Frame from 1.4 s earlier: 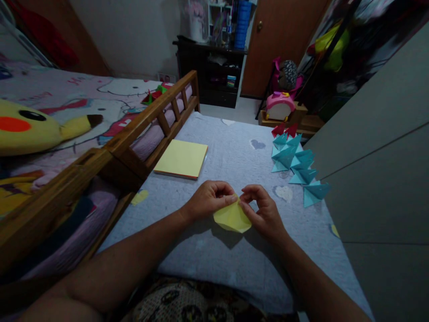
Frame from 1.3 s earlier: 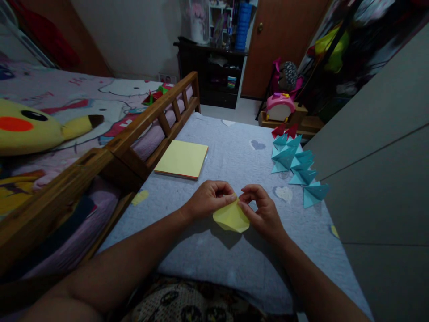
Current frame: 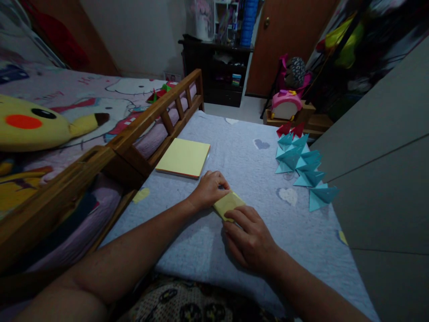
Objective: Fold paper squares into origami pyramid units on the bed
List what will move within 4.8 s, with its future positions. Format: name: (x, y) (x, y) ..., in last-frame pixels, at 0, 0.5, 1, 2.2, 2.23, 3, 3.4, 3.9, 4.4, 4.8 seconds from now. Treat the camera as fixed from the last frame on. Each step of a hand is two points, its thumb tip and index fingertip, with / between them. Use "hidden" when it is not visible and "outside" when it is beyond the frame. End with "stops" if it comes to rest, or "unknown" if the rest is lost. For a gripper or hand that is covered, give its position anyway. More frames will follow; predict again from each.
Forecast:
left hand: (230, 191)/(228, 193) (228, 190)/(229, 191) (220, 187)/(227, 187) (220, 241)/(229, 224) (220, 242)/(229, 225) (219, 244)/(230, 228) (220, 243)/(230, 227) (211, 224)/(215, 211) (219, 228)/(227, 211) (218, 231)/(231, 223)
right hand: (228, 235)/(221, 233) (224, 233)/(222, 232) (224, 233)/(222, 231) (235, 226)/(229, 226) (235, 227)/(228, 225) (249, 226)/(245, 208) (233, 238)/(227, 219) (230, 236)/(225, 221) (231, 236)/(225, 222) (231, 228)/(227, 207)

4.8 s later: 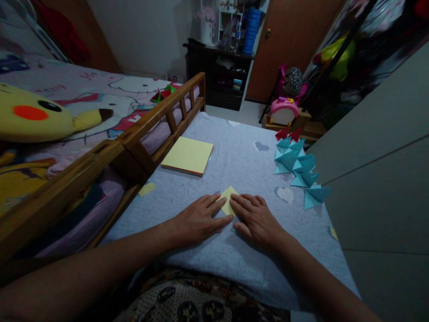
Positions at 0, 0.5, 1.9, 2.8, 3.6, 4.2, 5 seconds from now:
folded yellow paper square: (229, 200) (228, 201) (231, 200) (231, 203) (235, 205) (247, 184) (237, 177)
left hand: (220, 226)/(232, 218) (223, 228)/(234, 220) (229, 229)/(234, 225) (227, 229)/(235, 225) (228, 210)/(226, 202) (242, 193)/(242, 181) (236, 185)/(238, 179)
right hand: (233, 223)/(228, 203) (232, 200)/(229, 187) (237, 218)/(227, 215) (236, 200)/(235, 186) (241, 207)/(243, 201) (257, 189)/(255, 191) (250, 184)/(252, 181)

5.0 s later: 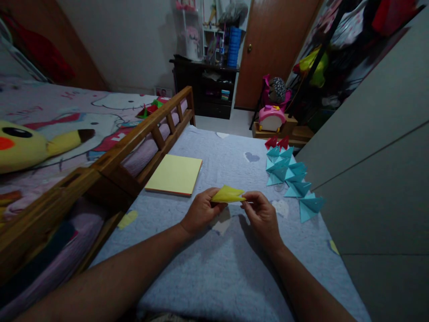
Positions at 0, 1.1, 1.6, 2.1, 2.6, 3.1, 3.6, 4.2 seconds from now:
folded yellow paper square: (228, 195) (229, 204) (230, 201) (230, 203) (231, 201) stops
left hand: (227, 204)/(230, 196) (227, 207)/(225, 210) (227, 206)/(227, 205) (228, 208)/(228, 208) (228, 207)/(224, 193) (231, 211)/(229, 204) (231, 209)/(229, 201) (230, 206)/(227, 201)
right hand: (242, 201)/(243, 198) (242, 209)/(238, 206) (244, 201)/(246, 199) (242, 206)/(242, 201) (242, 204)/(242, 204) (245, 205)/(241, 201) stops

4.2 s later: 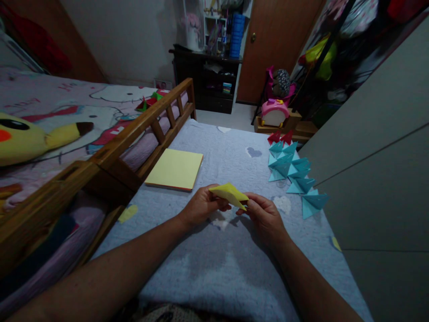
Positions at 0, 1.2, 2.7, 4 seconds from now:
left hand: (231, 202)/(229, 197) (225, 201)/(226, 183) (227, 206)/(239, 203) (226, 207)/(234, 203)

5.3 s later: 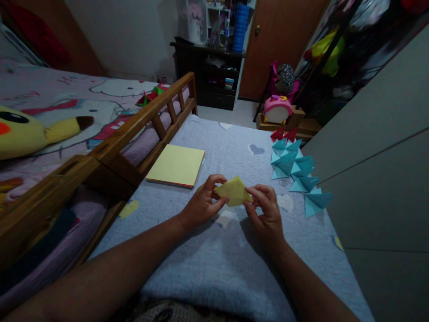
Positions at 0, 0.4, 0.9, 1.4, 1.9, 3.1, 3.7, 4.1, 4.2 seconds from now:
left hand: (227, 199)/(226, 183) (226, 198)/(226, 184) (227, 201)/(228, 184) (226, 201)/(227, 188) (225, 202)/(229, 194) (229, 202)/(235, 202) (228, 204)/(235, 200) (231, 204)/(239, 190) (231, 204)/(239, 190)

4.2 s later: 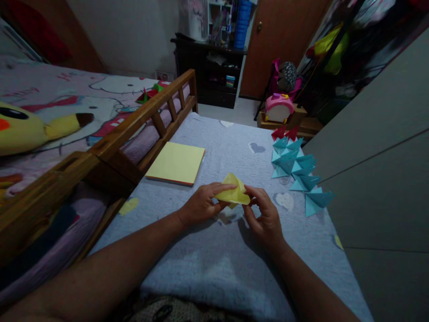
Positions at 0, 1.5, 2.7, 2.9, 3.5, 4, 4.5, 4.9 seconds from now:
folded yellow paper square: (233, 191) (237, 199) (239, 207) (239, 207) (239, 213) (239, 214) (240, 209) (232, 193)
left hand: (231, 202)/(239, 188) (229, 205)/(234, 208) (234, 214)/(235, 219) (233, 215)/(234, 219) (233, 218)/(241, 215) (233, 219)/(243, 215) (232, 215)/(240, 212) (229, 203)/(235, 194)
right hand: (248, 205)/(243, 189) (248, 198)/(249, 196) (241, 206)/(240, 208) (243, 202)/(240, 209) (242, 202)/(243, 208) (242, 201)/(240, 205) (248, 196)/(246, 195) (243, 203)/(246, 205)

